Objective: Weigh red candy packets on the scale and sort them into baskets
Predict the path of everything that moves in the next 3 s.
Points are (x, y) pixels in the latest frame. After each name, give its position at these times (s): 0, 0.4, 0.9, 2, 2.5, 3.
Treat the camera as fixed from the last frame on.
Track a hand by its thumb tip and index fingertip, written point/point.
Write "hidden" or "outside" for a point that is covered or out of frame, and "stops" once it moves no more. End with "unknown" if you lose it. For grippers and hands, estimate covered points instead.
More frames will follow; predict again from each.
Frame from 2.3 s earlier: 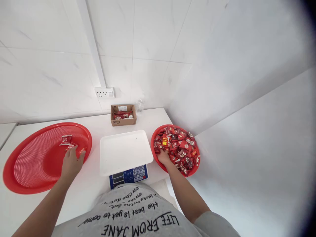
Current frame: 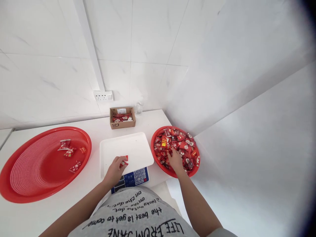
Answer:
dark red candy packet: (122, 163) (115, 168) (118, 169) stops
left hand: (125, 164)/(127, 160) (120, 166)/(118, 162) (122, 169)/(122, 164) stops
right hand: (169, 153)/(170, 148) (165, 155)/(169, 148) (163, 156)/(167, 151) (158, 149)/(160, 141) (158, 148)/(160, 143) (159, 149)/(161, 144)

